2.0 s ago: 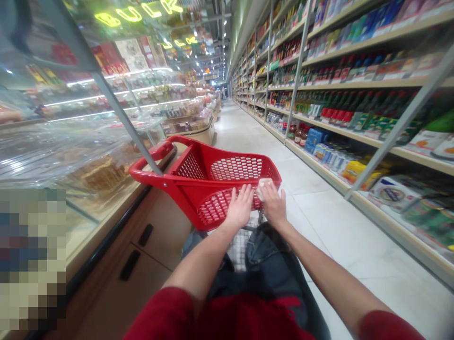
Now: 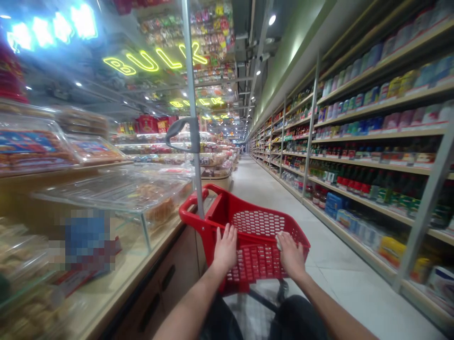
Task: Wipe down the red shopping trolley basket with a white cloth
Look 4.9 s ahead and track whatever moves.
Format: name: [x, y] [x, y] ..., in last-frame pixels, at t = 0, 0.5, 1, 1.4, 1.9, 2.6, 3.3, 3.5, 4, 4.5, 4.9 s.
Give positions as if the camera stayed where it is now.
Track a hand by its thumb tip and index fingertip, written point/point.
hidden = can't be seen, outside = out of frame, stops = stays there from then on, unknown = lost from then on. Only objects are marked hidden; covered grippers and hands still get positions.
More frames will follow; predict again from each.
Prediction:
red shopping trolley: [243, 236] [242, 235] [248, 231] [251, 235] [252, 239] [252, 236] [250, 231] [251, 229] [251, 232] [260, 238] [257, 239]
white cloth: [279, 240] [280, 238] [257, 232] [243, 230] [227, 224] [233, 220] [266, 230] [253, 225] [270, 228] [279, 234] [280, 235]
left hand: [233, 251]/[236, 229] [225, 244]/[226, 225] [235, 249]/[235, 225] [235, 249]/[237, 228] [211, 237]/[211, 218] [226, 241]/[226, 223] [237, 243]/[239, 225] [240, 244]/[244, 227] [247, 246]/[249, 228] [249, 252]/[248, 232] [241, 247]/[241, 229]
right hand: [289, 250]/[276, 237] [288, 247]/[278, 234] [264, 241]/[253, 229] [250, 236]/[241, 224] [232, 231]/[226, 219] [234, 233]/[228, 221] [266, 239]/[261, 226] [255, 238]/[247, 225] [274, 241]/[266, 228] [279, 241]/[275, 230] [281, 238]/[280, 227]

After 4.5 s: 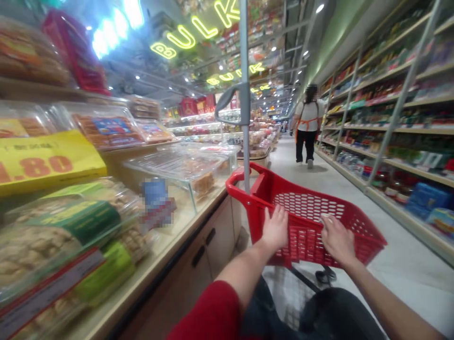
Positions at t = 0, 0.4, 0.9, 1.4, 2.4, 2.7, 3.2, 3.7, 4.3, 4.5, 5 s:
red shopping trolley: [299, 220] [296, 220] [287, 216] [293, 217] [290, 221] [292, 215] [291, 217] [290, 215] [295, 212] stops
white cloth: [325, 220] [326, 221] [335, 222] [294, 210] [244, 150] [245, 186] [258, 197] [279, 205] [310, 214] [358, 227] [382, 240]
left hand: [285, 231]/[286, 212] [276, 225]/[278, 208] [275, 225]/[279, 207] [248, 201]/[241, 184] [240, 206]/[239, 189] [240, 206]/[239, 188] [241, 207]/[240, 189] [266, 216]/[269, 200] [291, 227]/[294, 213] [296, 229]/[299, 215] [273, 215]/[275, 199]
right hand: [324, 227]/[319, 216] [327, 224]/[327, 213] [334, 227]/[333, 217] [301, 213]/[293, 201] [251, 167]/[242, 161] [252, 194]/[243, 190] [268, 210]/[257, 202] [289, 216]/[279, 202] [318, 228]/[307, 212] [360, 239]/[354, 223] [387, 251]/[383, 234]

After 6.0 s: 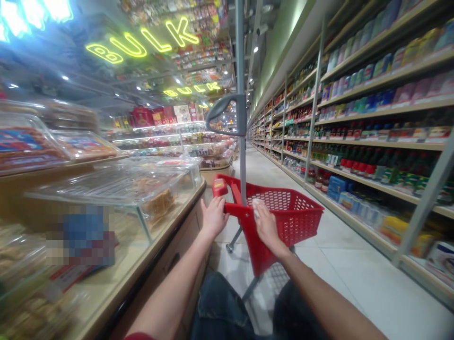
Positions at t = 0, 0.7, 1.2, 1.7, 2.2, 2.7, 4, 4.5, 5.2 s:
red shopping trolley: [268, 213] [266, 210] [262, 205] [257, 208] [250, 212] [253, 211] [254, 215] [246, 224] [248, 223]
white cloth: [256, 207] [267, 208] [273, 211] [256, 201] [255, 202] [264, 199] [259, 196] [242, 199] [241, 203]
left hand: [225, 211]/[226, 199] [248, 214]/[245, 201] [254, 217]/[253, 204] [248, 217]/[245, 203] [255, 217]/[247, 201] [251, 214]/[244, 199] [239, 222]/[236, 203] [240, 220]/[238, 198] [235, 205]/[236, 200]
right hand: [261, 220]/[253, 203] [262, 226]/[262, 210] [264, 225]/[267, 210] [261, 215]/[253, 204] [261, 219]/[251, 206] [269, 217]/[261, 204] [260, 208]/[255, 196] [245, 211]/[242, 199] [257, 217]/[257, 199]

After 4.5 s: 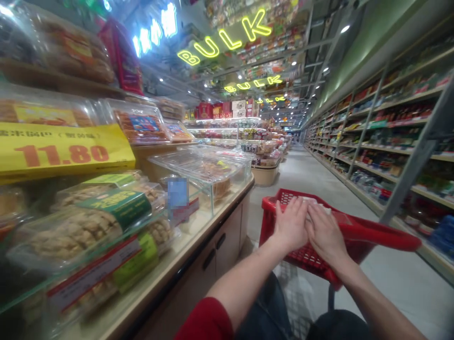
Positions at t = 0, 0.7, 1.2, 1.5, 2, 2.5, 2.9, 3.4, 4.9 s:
red shopping trolley: [312, 231] [314, 231] [309, 230] [308, 233] [311, 233] [317, 228] [320, 226] [321, 225] [334, 225]
white cloth: [311, 204] [308, 208] [281, 204] [304, 205] [295, 203] [307, 215] [322, 222] [337, 224] [348, 265]
left hand: [305, 225]/[306, 202] [302, 208]/[301, 203] [285, 205]/[287, 200] [314, 219]/[315, 212] [300, 212]/[301, 207] [305, 219]/[306, 214] [316, 227]/[323, 219] [330, 236]/[338, 228] [332, 260]/[334, 263]
right hand: [312, 218]/[309, 204] [328, 229]/[331, 210] [327, 229]/[330, 210] [327, 233]/[329, 213] [329, 236]/[328, 215] [356, 229]/[355, 216] [344, 234]/[334, 225] [384, 247]/[379, 239] [354, 276]/[343, 260]

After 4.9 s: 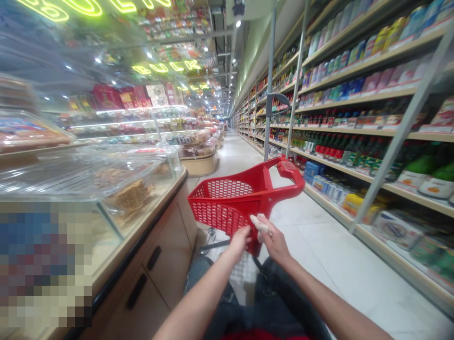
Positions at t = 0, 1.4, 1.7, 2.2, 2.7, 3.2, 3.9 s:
white cloth: [259, 225] [257, 220] [260, 225] [262, 222] [259, 225] [263, 206] [259, 221]
left hand: [249, 226]/[252, 227] [258, 219]/[262, 224] [262, 221]/[262, 224] [261, 224]/[255, 226] [259, 218]/[256, 219] [264, 207]/[267, 209] [254, 233]/[258, 224]
right hand: [263, 231]/[256, 222] [264, 229]/[260, 215] [266, 234]/[261, 218] [271, 230]/[267, 214] [269, 232]/[271, 214] [269, 217]/[259, 208] [267, 231]/[259, 230]

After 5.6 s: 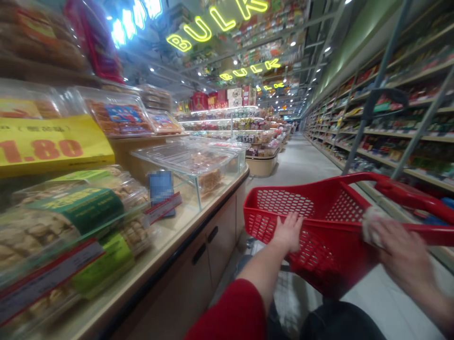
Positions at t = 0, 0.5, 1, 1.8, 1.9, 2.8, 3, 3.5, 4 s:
red shopping trolley: [326, 225] [306, 218] [299, 218] [299, 220] [298, 221] [292, 219] [292, 219] [298, 219] [299, 218]
white cloth: hidden [325, 213] [325, 243] [283, 216] [278, 220] [246, 213] [260, 221] [276, 226] [293, 240]
left hand: [297, 243]/[299, 216] [285, 238]/[288, 214] [284, 251]/[290, 231] [267, 247]/[268, 225] [264, 246]/[266, 225] [238, 242]/[237, 222] [246, 242]/[246, 221] [265, 245]/[266, 223] [281, 250]/[285, 228]

